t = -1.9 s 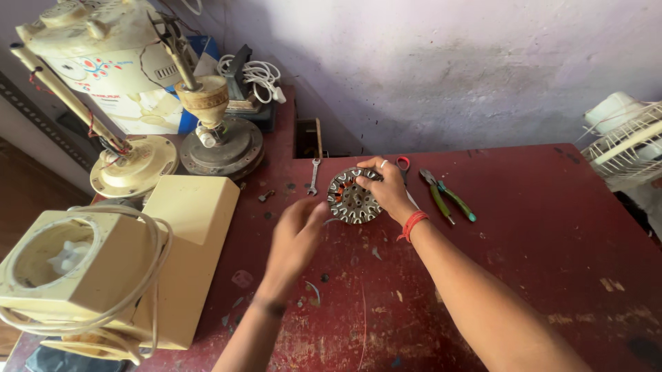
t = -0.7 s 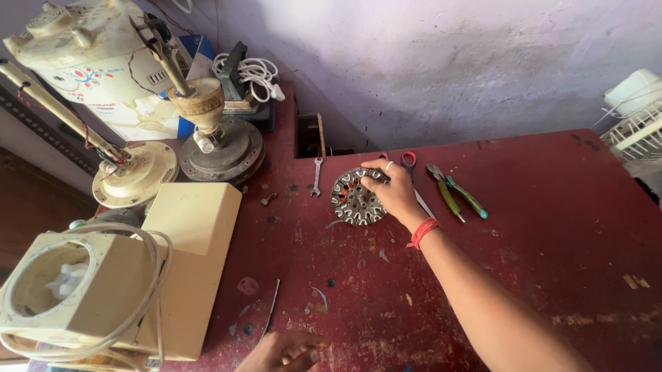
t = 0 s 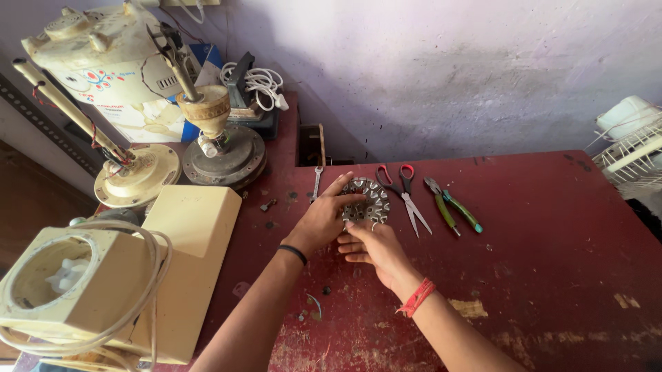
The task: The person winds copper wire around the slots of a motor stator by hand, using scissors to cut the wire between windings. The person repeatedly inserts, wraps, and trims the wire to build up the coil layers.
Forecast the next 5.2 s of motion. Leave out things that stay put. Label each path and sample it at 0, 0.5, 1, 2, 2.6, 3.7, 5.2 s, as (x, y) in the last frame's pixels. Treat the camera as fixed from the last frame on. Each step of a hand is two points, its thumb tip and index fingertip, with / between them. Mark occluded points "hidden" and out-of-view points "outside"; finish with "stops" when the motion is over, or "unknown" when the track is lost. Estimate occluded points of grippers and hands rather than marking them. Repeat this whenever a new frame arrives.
round slotted metal motor stator: (363, 204) (356, 208) stops
thin copper wire: (345, 229) (356, 182) (346, 177) (349, 207) (361, 201) (357, 240) (315, 270)
left hand: (343, 218)/(365, 198) (350, 199)/(349, 181) (351, 192)/(339, 175) (349, 195)/(350, 183) (354, 196)/(357, 186) (349, 200)/(350, 190) (349, 195)/(346, 181)
right hand: (353, 223)/(349, 232) (363, 176)/(366, 174) (347, 176)/(353, 172) (356, 208)/(354, 209) (366, 199)/(362, 201) (363, 238)/(360, 237) (405, 213)/(410, 195)

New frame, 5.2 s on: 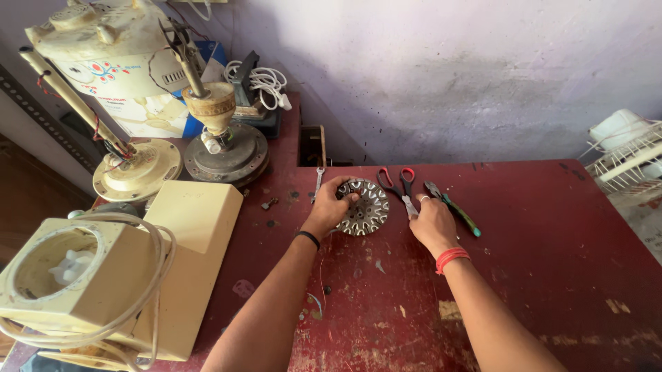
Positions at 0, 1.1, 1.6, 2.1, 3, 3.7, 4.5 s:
round slotted metal motor stator: (360, 207) (363, 206) (363, 206) (364, 206) (365, 206) (368, 210) (372, 238)
scissors with red and black handles: (405, 198) (396, 159) (390, 156) (387, 157) (393, 161) (448, 157) (418, 206)
left hand: (359, 194)/(355, 181) (367, 195)/(367, 178) (365, 196)/(366, 178) (365, 195)/(366, 178) (364, 189)/(363, 180) (365, 198)/(367, 187) (355, 245)/(366, 230)
right hand: (412, 215)/(419, 198) (383, 173)/(390, 177) (381, 169)/(388, 172) (380, 170)/(385, 171) (385, 175)/(383, 177) (419, 166)/(416, 166) (400, 214)/(399, 217)

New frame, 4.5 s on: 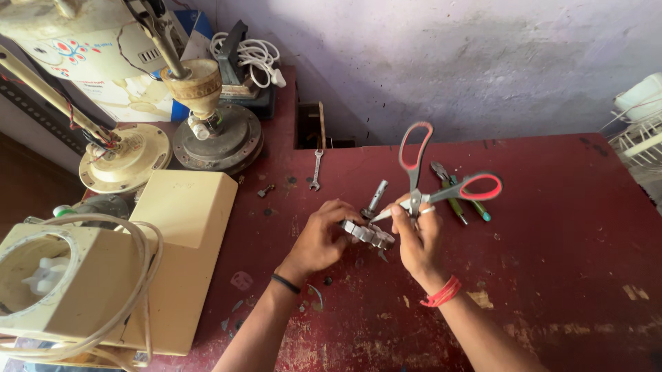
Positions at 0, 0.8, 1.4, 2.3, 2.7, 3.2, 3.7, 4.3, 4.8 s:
round slotted metal motor stator: (367, 231) (366, 239) (371, 216) (354, 198) (354, 202) (353, 200) (359, 197) stops
scissors with red and black handles: (417, 197) (402, 211) (413, 155) (426, 220) stops
thin copper wire: hidden hidden hidden hidden (351, 242) (350, 269) (318, 357) (368, 197) (354, 205)
left hand: (349, 239)/(361, 224) (351, 244)/(367, 232) (368, 220)/(369, 201) (341, 195)/(332, 187) (351, 236)/(356, 234) (343, 267)/(358, 266) (314, 346)/(326, 344) (362, 192)/(358, 197) (351, 206)/(359, 214)
right hand: (397, 207)/(396, 209) (388, 219)/(383, 222) (397, 175)/(396, 175) (374, 197)/(380, 184) (373, 193)/(366, 162) (357, 194)/(354, 165) (363, 191)/(360, 163) (371, 192)/(365, 165) (365, 192)/(362, 166)

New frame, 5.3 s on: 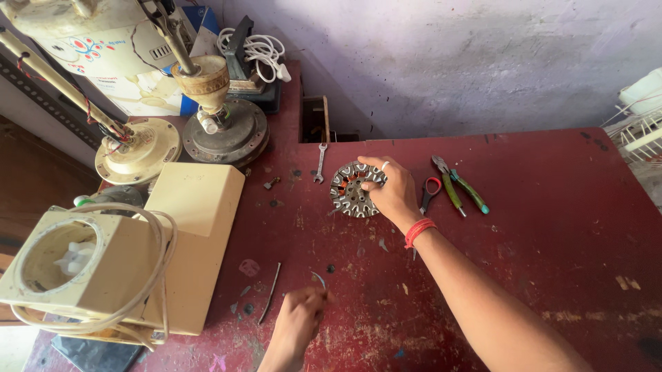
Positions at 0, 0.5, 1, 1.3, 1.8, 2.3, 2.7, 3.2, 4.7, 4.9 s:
thin copper wire: (325, 292) (330, 291) (363, 202) (348, 235) (370, 165) (368, 159) (357, 170) (354, 179) (368, 181) (363, 251)
left hand: (316, 301)/(328, 303) (297, 343)/(304, 333) (324, 211)/(348, 186) (359, 211)/(367, 198) (355, 182)/(353, 158) (357, 181)/(364, 161) (346, 161)/(361, 157) (350, 167)/(362, 158) (343, 170)/(346, 171) (346, 164)/(345, 171)
right hand: (365, 183)/(361, 158) (364, 185)/(360, 159) (367, 200)/(371, 194) (352, 234)/(348, 236) (376, 161)/(380, 160) (369, 153)/(376, 152) (362, 169)/(365, 162) (356, 180)/(358, 176) (369, 180)/(368, 185) (367, 192)/(367, 195)

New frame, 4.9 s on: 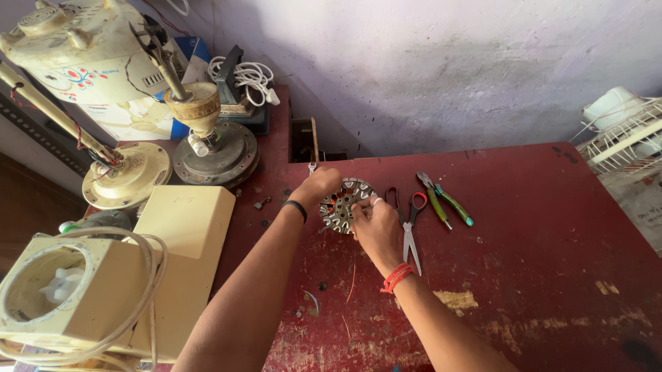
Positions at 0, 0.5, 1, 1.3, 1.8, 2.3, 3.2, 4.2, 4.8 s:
thin copper wire: (354, 263) (362, 270) (362, 217) (356, 205) (372, 266) (363, 233) (351, 291) (337, 281) (347, 225)
left hand: (334, 180)/(333, 187) (333, 191)/(332, 190) (350, 193)/(347, 175) (350, 194)/(345, 180) (342, 190)/(345, 186) (350, 194)/(347, 189) (348, 194)/(344, 191) (345, 210)/(355, 203) (349, 209)/(355, 202)
right hand: (354, 206)/(355, 209) (359, 213)/(358, 214) (363, 214)/(363, 217) (358, 204)/(360, 205) (368, 216)/(367, 217) (364, 234)/(362, 235) (358, 325)/(356, 328) (340, 258)/(340, 259) (351, 224)/(349, 231)

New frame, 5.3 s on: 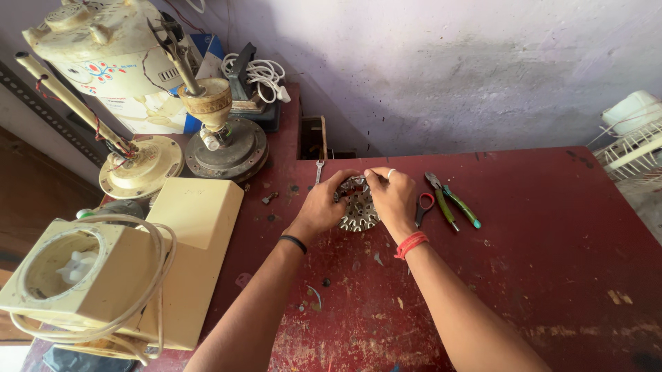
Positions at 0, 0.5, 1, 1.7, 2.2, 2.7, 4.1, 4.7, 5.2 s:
thin copper wire: (365, 176) (361, 177) (363, 207) (367, 193) (368, 208) (367, 210) (365, 244) (344, 306) (341, 282)
left hand: (345, 200)/(356, 172) (345, 199)/(356, 177) (349, 193)/(353, 173) (351, 192)/(359, 183) (352, 194)/(355, 186) (346, 189)/(353, 176) (351, 193)/(347, 182) stops
right hand: (367, 172)/(370, 170) (362, 173)/(366, 167) (365, 204)/(367, 200) (368, 196)/(368, 190) (371, 213)/(367, 207) (369, 217)/(367, 206) (370, 247)/(366, 250) (352, 333)/(348, 330) (420, 259)/(436, 238)

